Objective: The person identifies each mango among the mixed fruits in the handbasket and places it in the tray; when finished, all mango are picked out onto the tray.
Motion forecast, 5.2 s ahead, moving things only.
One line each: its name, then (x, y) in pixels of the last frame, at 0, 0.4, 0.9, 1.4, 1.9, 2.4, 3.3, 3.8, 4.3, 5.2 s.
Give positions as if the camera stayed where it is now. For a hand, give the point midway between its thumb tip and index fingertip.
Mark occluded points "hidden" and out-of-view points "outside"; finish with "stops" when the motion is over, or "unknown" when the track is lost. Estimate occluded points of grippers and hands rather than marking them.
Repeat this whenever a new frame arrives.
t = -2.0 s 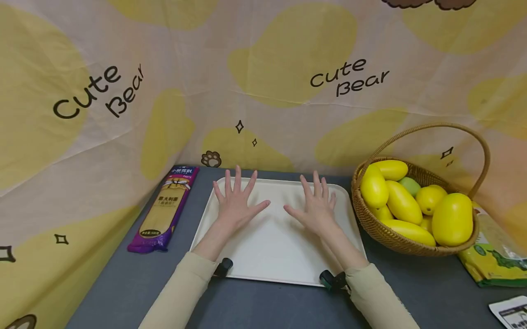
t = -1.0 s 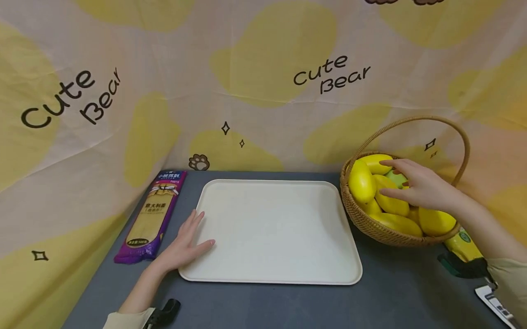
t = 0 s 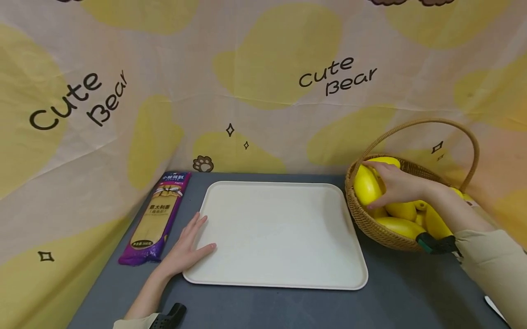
yellow mango: (367, 186) (374, 183) (381, 187) (350, 199) (302, 210) (265, 212) (232, 200) (229, 200) stops
right hand: (362, 185) (371, 182) (382, 183) (350, 195) (300, 209) (262, 211) (227, 199) (225, 198) (223, 203) (242, 196)

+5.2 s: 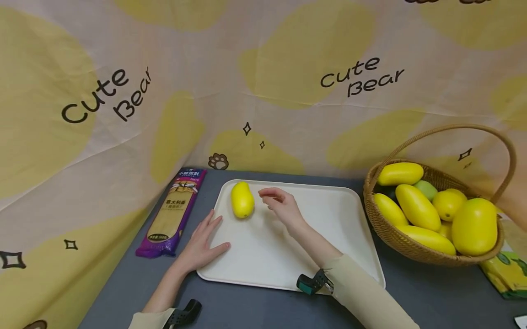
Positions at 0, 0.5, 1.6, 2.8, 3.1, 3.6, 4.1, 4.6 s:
yellow mango: (474, 227) (474, 227) (474, 226) (468, 213) (447, 203) (382, 202) (328, 218) (302, 218)
right hand: (257, 196) (308, 206) (468, 208) (464, 197) (449, 188) (382, 185) (324, 201) (299, 204)

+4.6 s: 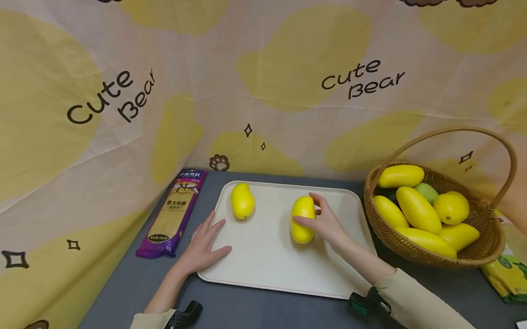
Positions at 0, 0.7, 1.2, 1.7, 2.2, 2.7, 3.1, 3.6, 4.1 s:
yellow mango: (303, 219) (280, 202) (275, 200) stops
right hand: (300, 205) (278, 191) (272, 189) (271, 189) (270, 189) (279, 190) (290, 198) (336, 201) (414, 192)

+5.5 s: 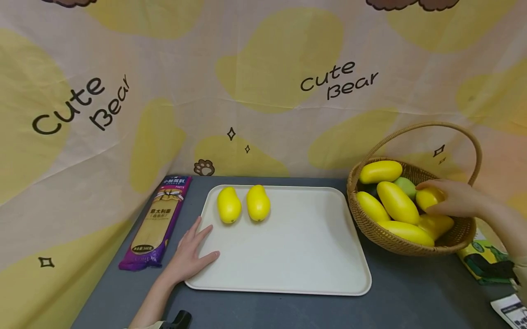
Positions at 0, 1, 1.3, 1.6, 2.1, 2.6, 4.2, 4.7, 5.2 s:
yellow mango: (430, 197) (395, 192) (370, 199) (342, 204) (309, 209) (294, 207) (287, 204) stops
right hand: (420, 201) (400, 190) (379, 197) (347, 204) (311, 209) (295, 206) (288, 204) (289, 204) (293, 205)

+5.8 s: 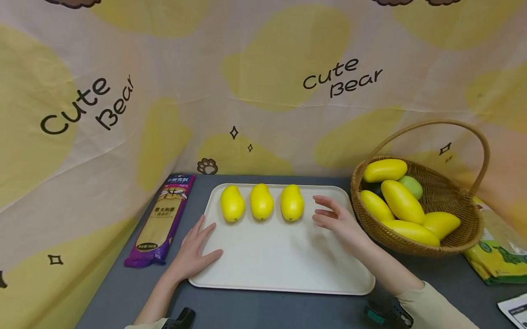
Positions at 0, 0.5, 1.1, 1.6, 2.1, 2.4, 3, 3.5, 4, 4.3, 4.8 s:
yellow mango: (403, 202) (403, 202) (398, 200) (410, 202) (416, 200) (416, 200) (402, 190) (376, 198) (339, 209) (330, 211) (325, 207)
right hand: (311, 207) (349, 205) (382, 196) (397, 196) (403, 201) (404, 199) (401, 180) (378, 190) (339, 201) (330, 203) (323, 200)

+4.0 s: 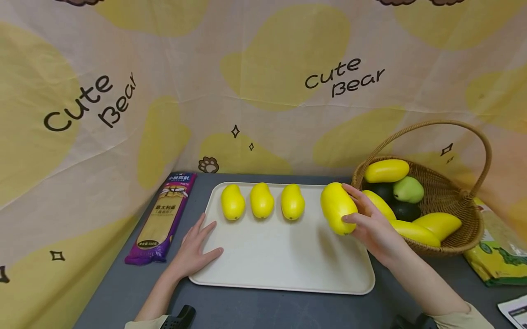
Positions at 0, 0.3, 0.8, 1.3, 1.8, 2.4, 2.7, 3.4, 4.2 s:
yellow mango: (339, 208) (331, 210) (326, 207) stops
right hand: (339, 200) (331, 202) (324, 199) (322, 198) (321, 202) (324, 202) (326, 206) (331, 235) (381, 173)

